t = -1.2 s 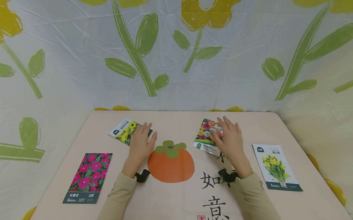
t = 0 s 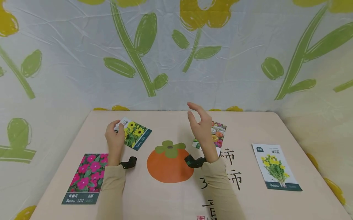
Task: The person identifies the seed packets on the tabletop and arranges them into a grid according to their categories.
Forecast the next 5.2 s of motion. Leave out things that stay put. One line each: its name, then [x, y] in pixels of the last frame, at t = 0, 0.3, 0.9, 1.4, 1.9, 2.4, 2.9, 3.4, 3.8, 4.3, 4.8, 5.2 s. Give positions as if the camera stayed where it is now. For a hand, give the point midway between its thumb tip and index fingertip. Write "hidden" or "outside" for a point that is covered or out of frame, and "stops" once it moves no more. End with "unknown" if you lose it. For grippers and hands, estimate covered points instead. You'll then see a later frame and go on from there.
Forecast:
yellow sunflower seed packet: [131, 133] [132, 133] [131, 133] [132, 133] [132, 134] [134, 134] [139, 134] [140, 134] stops
left hand: [125, 122] [124, 124] [129, 125] [134, 128] [137, 129] [139, 129] [144, 129] [147, 131] [148, 134] stops
right hand: [194, 107] [178, 110] [147, 130] [148, 136] [148, 137] [151, 138] [156, 139] [157, 140] stops

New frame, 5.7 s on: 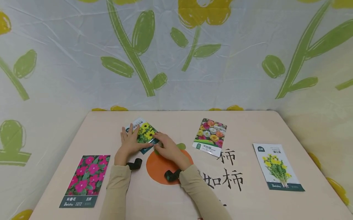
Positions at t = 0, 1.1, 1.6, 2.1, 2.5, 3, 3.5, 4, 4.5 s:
yellow sunflower seed packet: [143, 135] [148, 136] [151, 137] [153, 138] [155, 140] [157, 140] [158, 140] [159, 139] [161, 137]
left hand: [151, 134] [156, 136] [158, 137] [162, 140] [165, 143] [166, 143] [166, 143] [166, 142] [167, 140]

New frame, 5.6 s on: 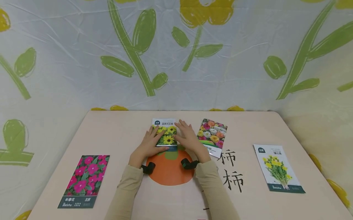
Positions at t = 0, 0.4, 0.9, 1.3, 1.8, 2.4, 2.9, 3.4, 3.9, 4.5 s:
multicolored flower seed packet: [211, 136] [211, 136] [211, 136] [210, 136] [209, 136] [210, 137] [208, 136] [207, 135] [205, 133] [203, 134]
right hand: [180, 129] [195, 124] [211, 122] [217, 124] [215, 128] [209, 134] [207, 135] [206, 134] [204, 133] [202, 133]

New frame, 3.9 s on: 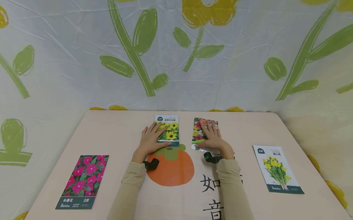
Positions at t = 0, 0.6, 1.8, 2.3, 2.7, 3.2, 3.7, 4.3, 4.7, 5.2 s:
multicolored flower seed packet: [205, 134] [204, 135] [201, 133] [201, 133] [201, 133] [200, 132] [197, 131] stops

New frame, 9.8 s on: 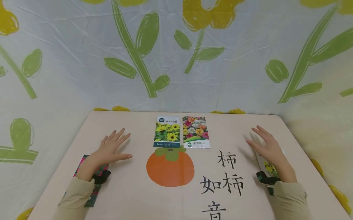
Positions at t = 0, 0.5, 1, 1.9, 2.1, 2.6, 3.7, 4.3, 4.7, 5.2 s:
pink periwinkle seed packet: [87, 179] [87, 179] [88, 180] [89, 180] [90, 180] [90, 180] [93, 180] [94, 180] stops
left hand: [136, 146] [108, 170] [104, 176] [106, 178] [106, 179] [108, 181] [110, 181] [111, 181] [113, 180] [115, 180]
right hand: [256, 135] [277, 159] [276, 164] [275, 165] unknown

